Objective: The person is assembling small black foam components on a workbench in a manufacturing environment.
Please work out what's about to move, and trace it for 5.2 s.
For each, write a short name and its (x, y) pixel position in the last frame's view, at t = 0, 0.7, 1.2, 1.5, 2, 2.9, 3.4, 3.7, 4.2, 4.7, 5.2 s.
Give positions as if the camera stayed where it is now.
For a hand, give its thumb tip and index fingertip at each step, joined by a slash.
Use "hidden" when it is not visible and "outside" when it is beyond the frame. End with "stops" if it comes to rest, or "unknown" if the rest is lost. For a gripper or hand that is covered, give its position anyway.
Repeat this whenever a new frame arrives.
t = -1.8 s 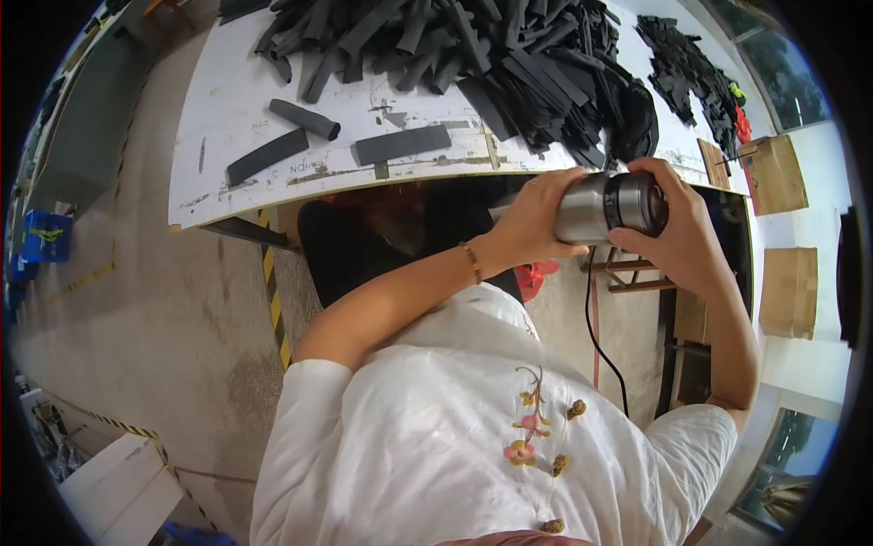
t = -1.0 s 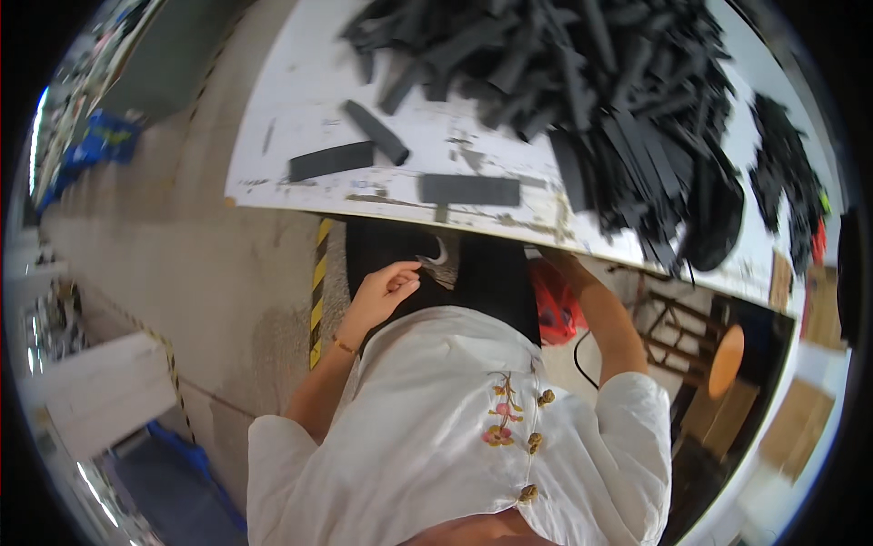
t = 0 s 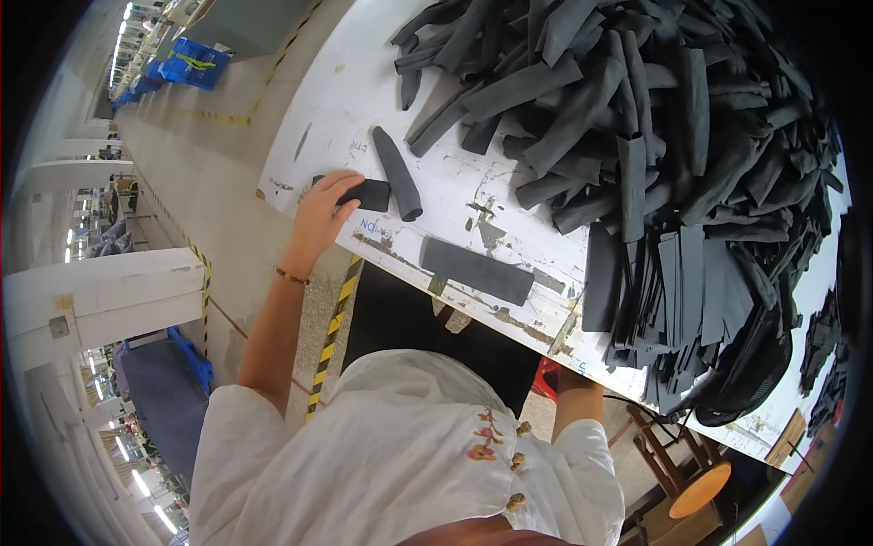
dark gray fabric sleeve: (397, 173) (397, 173) (395, 146) (399, 161) (449, 178) (508, 197) (508, 203) (504, 207) (461, 194) (453, 182) (435, 181)
flat black foam strip: (599, 277) (599, 277) (599, 277) (609, 258) (560, 328) (522, 314) (523, 292) (526, 288) (492, 285) (487, 275) (480, 260)
left hand: (351, 198)/(356, 174) (375, 165)/(373, 164) (397, 145)/(393, 148) (398, 148)/(408, 162) (455, 192)/(474, 184) (510, 197)/(528, 191) (513, 211)/(531, 206) (514, 224)/(533, 213) (518, 224)/(531, 243) (504, 206)/(527, 216) (493, 202)/(520, 212)
right hand: (543, 362)/(544, 348) (539, 397)/(547, 388) (606, 267)/(614, 265) (601, 263)/(616, 263) (535, 342)/(561, 315) (528, 316)/(554, 301) (554, 300)/(557, 280) (557, 294)/(562, 271) (508, 296)/(519, 278) (515, 277)/(524, 274) (519, 281)/(525, 279)

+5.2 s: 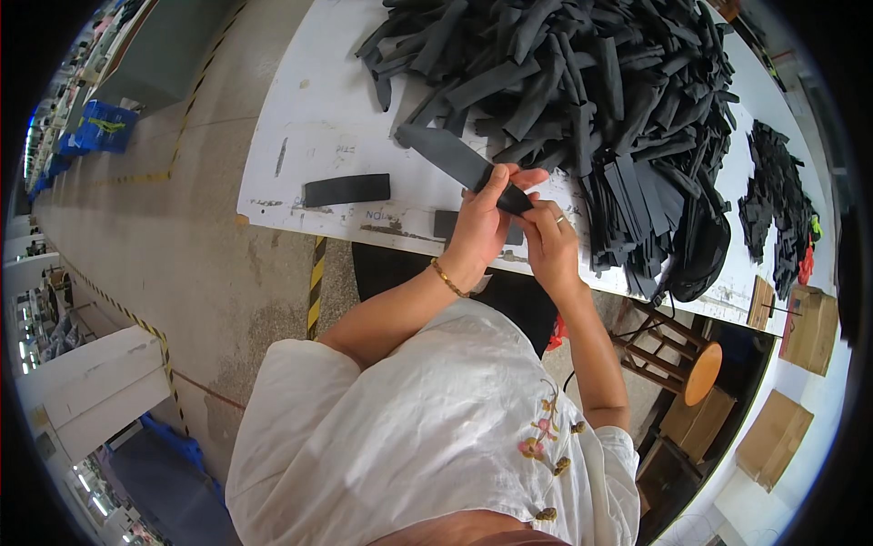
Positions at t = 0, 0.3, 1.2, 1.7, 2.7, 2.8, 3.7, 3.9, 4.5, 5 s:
dark gray fabric sleeve: (452, 157) (446, 164) (463, 164) (445, 159) (482, 228) stops
dark gray fabric sleeve: hidden hidden hidden hidden hidden hidden (505, 164) (494, 170) (487, 162) (482, 168)
flat black foam strip: hidden hidden hidden hidden hidden hidden (628, 176) (624, 176) (579, 205) (552, 213)
left hand: (497, 164)/(514, 169) (480, 149)/(498, 152) (473, 148)/(498, 147) (449, 135)/(476, 127) (462, 245)/(468, 217) (464, 240)/(472, 211) (506, 164)/(516, 162) (502, 168)/(508, 165) (492, 169)/(501, 155) (485, 173)/(494, 160)
right hand: (522, 221)/(529, 216) (519, 221)/(526, 217) (517, 213)/(523, 210) (548, 190)/(542, 191) (513, 227)/(522, 223) (515, 222)/(526, 215) (630, 195)/(634, 194) (627, 196)/(627, 193) (581, 223)/(596, 191) (547, 234)/(565, 213)

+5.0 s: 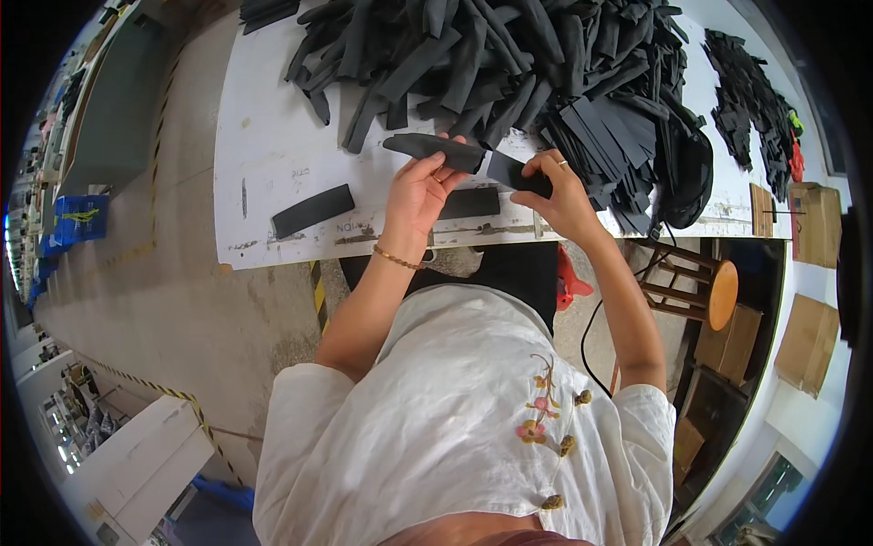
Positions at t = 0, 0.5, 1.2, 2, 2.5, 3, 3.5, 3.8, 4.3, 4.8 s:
dark gray fabric sleeve: (435, 150) (439, 154) (458, 151) (449, 155) (436, 146) (415, 143) (412, 150) (417, 149) (382, 146) (389, 151)
flat black foam strip: (518, 175) (515, 170) (505, 210) (503, 175) (474, 157) (481, 151) (474, 179) (476, 170) (461, 186) (468, 179)
left hand: (439, 155)/(445, 138) (446, 167)/(459, 147) (484, 189)/(480, 150) (460, 158)/(470, 142) (449, 143)/(453, 128) (417, 132)/(428, 120) (410, 139)/(424, 133) (421, 142)/(431, 132) (428, 137)/(438, 122) (426, 137)/(445, 140)
right hand: (519, 197)/(531, 171) (507, 194)/(517, 157) (492, 206)/(486, 178) (538, 181)/(541, 162) (484, 187)/(490, 172) (487, 178)/(494, 152) (494, 196)/(484, 175) (501, 185)/(489, 169) (462, 199)/(464, 160) (477, 199)/(479, 187)

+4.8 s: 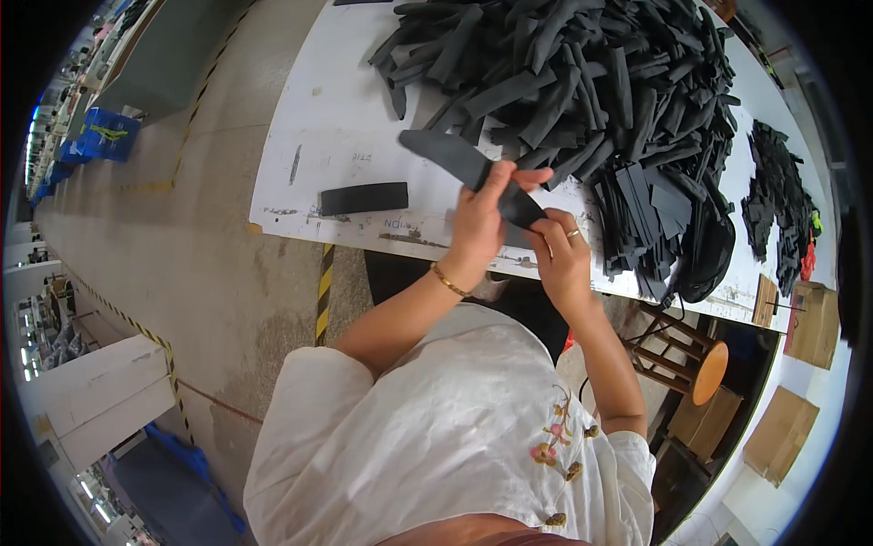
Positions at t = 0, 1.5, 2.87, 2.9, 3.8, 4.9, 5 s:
dark gray fabric sleeve: (464, 165) (482, 171) (520, 218) stops
flat black foam strip: hidden hidden (632, 179) (631, 178) (632, 188) (566, 222) (559, 218)
left hand: (502, 163)/(517, 171) (470, 139)/(497, 135) (537, 114)/(526, 110) (535, 114)/(525, 110) (507, 183)/(512, 156) (498, 161)/(507, 154) (501, 161)/(508, 155)
right hand: (529, 233)/(536, 222) (535, 194)/(542, 193) (633, 194)/(638, 195) (630, 195)/(635, 195) (634, 211)/(636, 210) (559, 242)/(567, 227) (551, 236)/(559, 221)

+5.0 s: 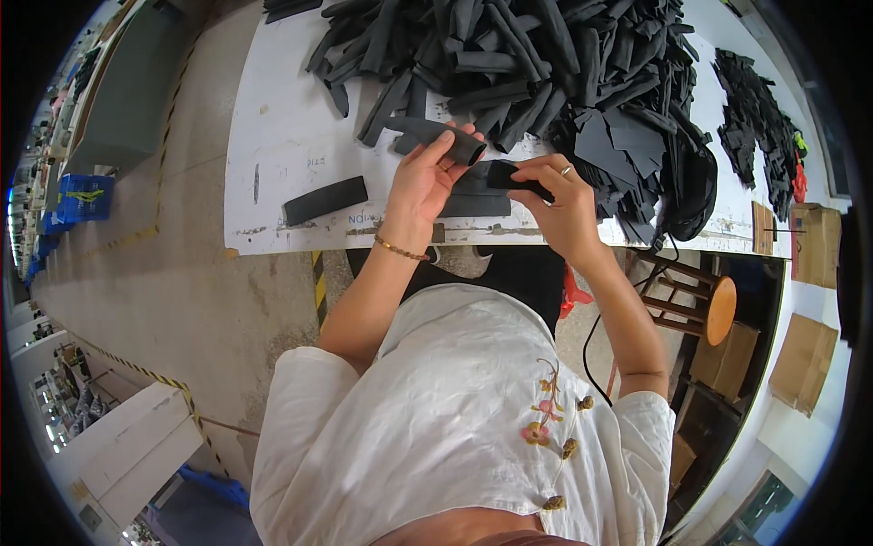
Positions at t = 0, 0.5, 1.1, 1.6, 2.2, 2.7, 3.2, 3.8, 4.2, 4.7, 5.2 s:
dark gray fabric sleeve: (438, 138) (436, 143) (440, 141) (398, 143) (402, 137) (417, 139) (413, 139) (399, 130) (422, 153) (514, 188) (475, 179)
flat black foam strip: (518, 177) (498, 160) (508, 164) (485, 178) (489, 178) hidden hidden hidden hidden hidden hidden
left hand: (449, 134)/(456, 126) (459, 138)/(462, 130) (474, 146)/(471, 130) (454, 127)/(468, 133) (474, 138)/(486, 146) (436, 114)/(461, 108) (432, 117)/(455, 108) (384, 106)/(415, 87) (381, 129)/(394, 122) (431, 148)/(430, 127) (403, 127)/(399, 120)
right hand: (514, 197)/(518, 181) (508, 175)/(514, 169) (508, 176)/(512, 167) (491, 196)/(494, 175) (486, 189)/(490, 177) (509, 175)/(511, 165) (498, 174)/(500, 166) (506, 144)/(504, 144) (488, 165)/(490, 160) (566, 178)/(563, 183) (511, 175)/(512, 180)

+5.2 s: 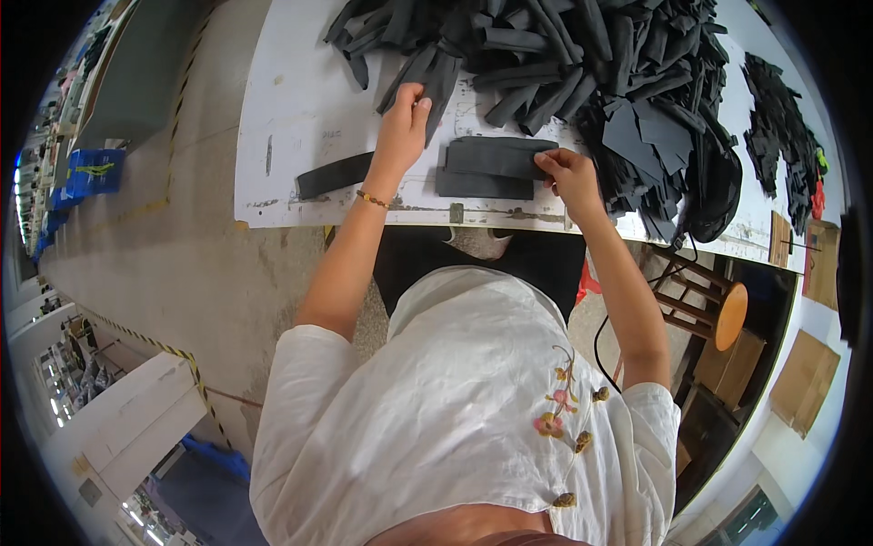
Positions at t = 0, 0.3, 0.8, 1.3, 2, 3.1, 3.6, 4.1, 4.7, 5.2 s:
dark gray fabric sleeve: (438, 93) (439, 107) (450, 115) (398, 107) (426, 102) (436, 117) (451, 118) (429, 111) (406, 102) (425, 121)
flat black foam strip: hidden hidden hidden hidden (629, 136) (497, 137) (512, 135) (492, 166) (494, 153) (500, 158)
left hand: (426, 101)/(422, 93) (431, 127)/(430, 126) (438, 123)/(432, 119) (391, 107)/(398, 106) (435, 103)/(440, 89) (454, 102)/(462, 104) (470, 108)/(477, 109) (489, 119)/(505, 124) (459, 96)/(477, 110) (467, 106)/(485, 112)
right hand: (536, 157)/(535, 163) (534, 151)/(536, 154) (536, 149)/(539, 149) (576, 136)/(582, 136) (633, 162)/(641, 149) (529, 157)/(520, 140) (527, 154)/(519, 133) (488, 178)/(492, 152) (509, 183)/(513, 173) (505, 172)/(506, 157)

